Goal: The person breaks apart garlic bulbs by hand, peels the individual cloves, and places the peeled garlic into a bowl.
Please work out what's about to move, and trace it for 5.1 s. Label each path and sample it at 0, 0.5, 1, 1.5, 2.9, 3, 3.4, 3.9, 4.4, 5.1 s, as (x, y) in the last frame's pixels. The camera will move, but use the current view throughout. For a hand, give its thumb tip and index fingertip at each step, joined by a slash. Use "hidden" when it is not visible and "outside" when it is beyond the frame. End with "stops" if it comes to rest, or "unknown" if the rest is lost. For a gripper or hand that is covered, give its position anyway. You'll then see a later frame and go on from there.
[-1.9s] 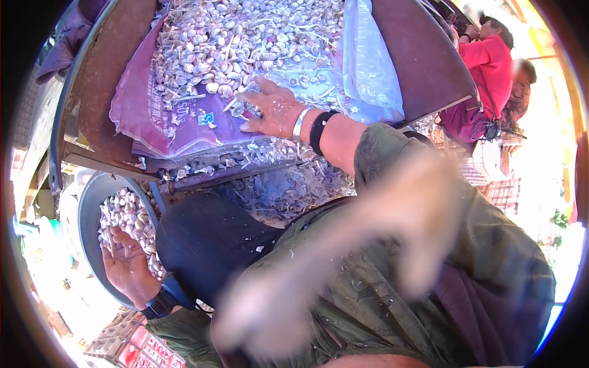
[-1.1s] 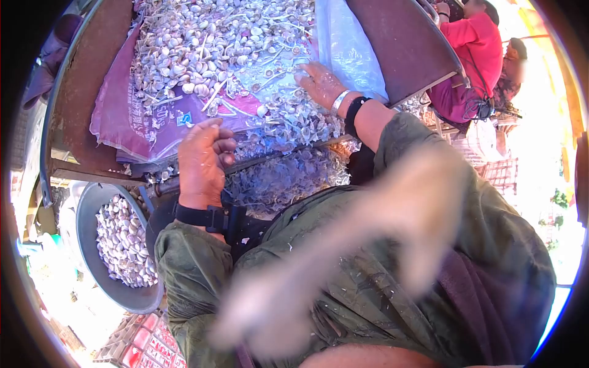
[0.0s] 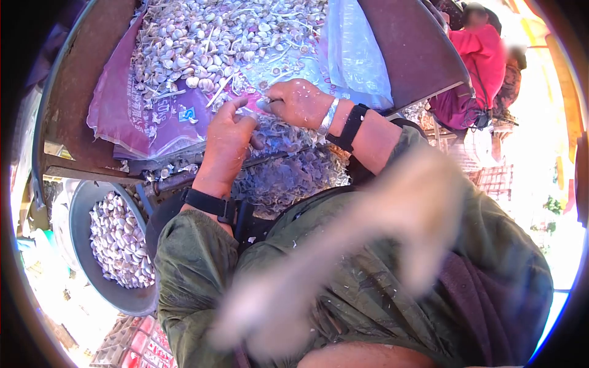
handful of garlic cloves: hidden (240, 118) (227, 137) (225, 135) (225, 138) (226, 138) (226, 142) (232, 141) (234, 147) (228, 135)
garlic clove with loose skin: hidden hidden hidden hidden hidden hidden (223, 104) (226, 106) (227, 115) (239, 100)
left hand: (254, 115)/(253, 106) (232, 107)/(238, 112) (220, 127)/(228, 124) (218, 117)/(232, 120) (224, 122)/(234, 118) (220, 118)/(232, 116) (223, 111)/(232, 118) (233, 116)/(240, 122) (242, 119)/(246, 122) (227, 112)/(236, 111)
right hand: (271, 107)/(271, 104) (277, 126)/(269, 122) (269, 141)/(256, 131) (235, 68)/(226, 66) (228, 85)/(225, 81) (228, 87)/(225, 81) (222, 103)/(221, 101) (229, 105)/(221, 101) (231, 110)/(227, 111) (242, 96)/(232, 104)

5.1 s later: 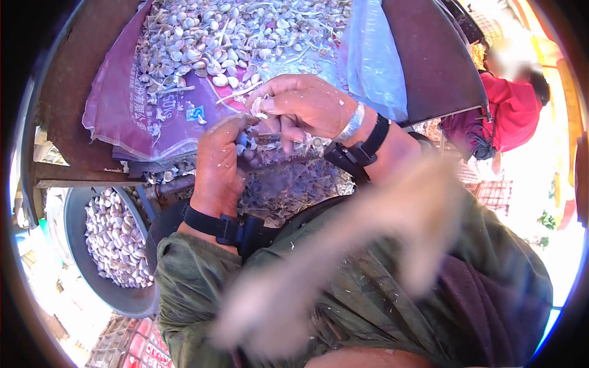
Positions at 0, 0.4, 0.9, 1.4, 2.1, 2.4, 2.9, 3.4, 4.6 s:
handful of garlic cloves: (243, 143) (251, 142) (255, 142) (258, 143) (251, 144) (254, 149) (250, 159) (247, 144) (248, 144)
garlic clove with loose skin: (260, 107) hidden hidden hidden (419, 253) hidden hidden hidden hidden
left hand: (244, 117)/(254, 117) (252, 121)/(262, 121) (254, 123)/(266, 122) (262, 121)/(270, 119) (249, 117)/(269, 122) (245, 123)/(264, 125) (258, 127)/(266, 122) (236, 117)/(258, 120) (239, 119)/(255, 120)
right hand: (266, 104)/(251, 110) (254, 315)/(227, 295) (272, 330)/(238, 308) (304, 270)/(264, 256) (318, 193)/(288, 183) (278, 90)/(272, 88) (270, 80)/(259, 75) (254, 90)/(251, 87) (250, 73)/(242, 72)

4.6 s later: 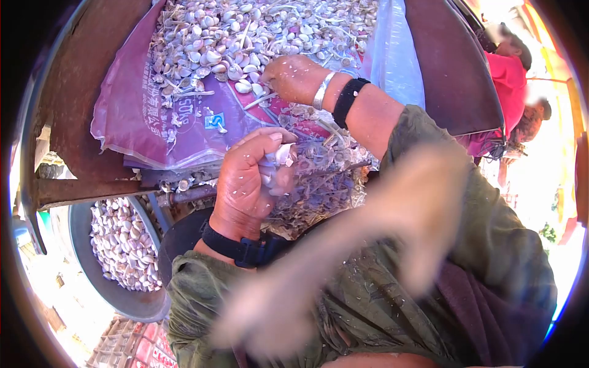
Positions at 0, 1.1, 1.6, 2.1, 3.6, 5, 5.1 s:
handful of garlic cloves: (277, 162) (268, 162) (269, 163) (272, 165) (278, 174) hidden hidden
white garlic clove: hidden hidden (264, 86) hidden hidden (280, 253) (279, 244)
left hand: (268, 136)/(285, 137) (260, 139)/(276, 138) (258, 139)/(274, 142) (266, 140)/(277, 145) (276, 146)/(288, 153) (247, 214)/(297, 209) (242, 203)/(283, 206)
right hand: (273, 81)/(265, 78) (247, 89)/(245, 84) (271, 77)/(264, 78) (273, 345)/(237, 312) (332, 339)/(308, 321) (295, 257)/(269, 241) (297, 227)/(277, 219)

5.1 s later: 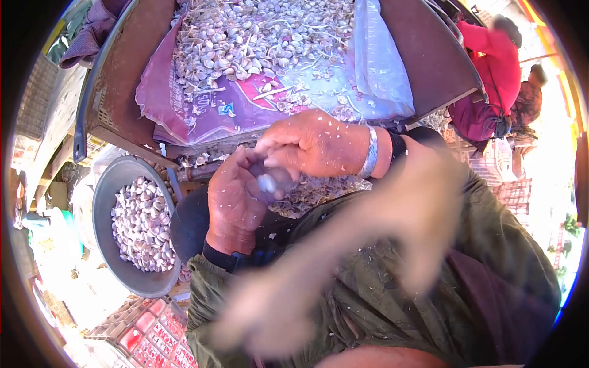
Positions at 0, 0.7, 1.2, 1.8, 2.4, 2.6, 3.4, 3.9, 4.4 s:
white garlic clove: (267, 183) (242, 148) (257, 133) hidden hidden hidden hidden hidden hidden
left hand: (238, 147)/(269, 150) (237, 113)/(254, 117) (249, 104)/(265, 109) (265, 104)/(278, 109) (268, 105)/(279, 110) (266, 104)/(277, 110) (272, 109)/(281, 115) stops
right hand: (276, 159)/(261, 153) (275, 87)/(270, 83) (259, 56)/(259, 48) (241, 72)/(235, 57) (272, 65)/(269, 48) (245, 78)/(236, 65) (256, 27)/(247, 21) (256, 25)/(255, 21) (246, 59)/(241, 57)

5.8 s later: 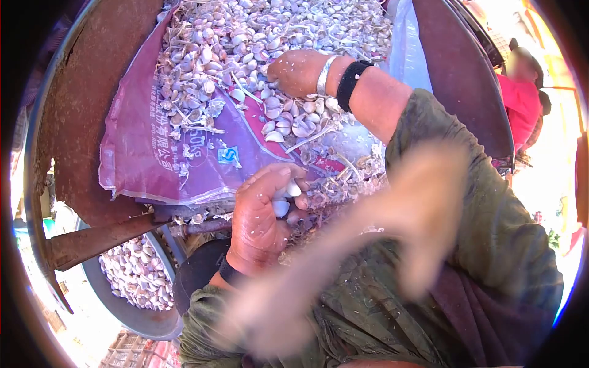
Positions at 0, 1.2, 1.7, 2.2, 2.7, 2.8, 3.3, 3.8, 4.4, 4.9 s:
handful of pale garlic cloves: (284, 198) (281, 190) (276, 190) (282, 197) (284, 190) (285, 193) (208, 360) hidden hidden hidden
left hand: (280, 172)/(296, 173) (260, 158)/(291, 160) (254, 159)/(290, 163) (268, 165)/(292, 175) (266, 159)/(293, 157) (267, 162)/(297, 160) (176, 349)/(192, 347) (207, 349)/(213, 347) (184, 359)/(197, 347) (315, 185)/(324, 198)
right hand: (285, 83)/(278, 79) (281, 100)/(271, 93) (265, 72)/(257, 68) (270, 80)/(266, 73) (305, 123)/(292, 117) (304, 176)/(292, 169) (355, 148)/(348, 149) (332, 134)/(324, 134) (311, 128)/(304, 125) (339, 207)/(341, 196)

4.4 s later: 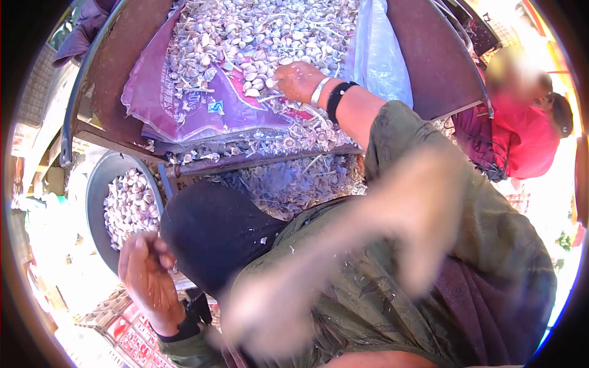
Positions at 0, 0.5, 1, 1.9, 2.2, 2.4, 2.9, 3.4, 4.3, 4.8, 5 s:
handful of purplish garlic cloves: hidden (277, 125) (264, 129) (248, 130) (245, 129) (247, 127) (248, 131) (245, 131) (248, 133) stops
left hand: (134, 239)/(150, 233) (270, 114)/(279, 126) (261, 115)/(270, 126) (240, 125)/(255, 116) (240, 127)/(251, 117) (242, 120)/(252, 117) (245, 113)/(255, 117) (243, 111)/(254, 116) (247, 114)/(257, 124) (250, 116)/(260, 126) (254, 115)/(262, 124)
right hand: (282, 86)/(278, 85) (291, 131)/(292, 122) (276, 140)/(284, 134) (270, 91)/(265, 92) (255, 95)/(252, 92) (256, 91)/(256, 87) (264, 79)/(257, 77) (254, 78)/(257, 81) (175, 250)/(170, 241) (187, 242)/(179, 230) (189, 228)/(185, 216)

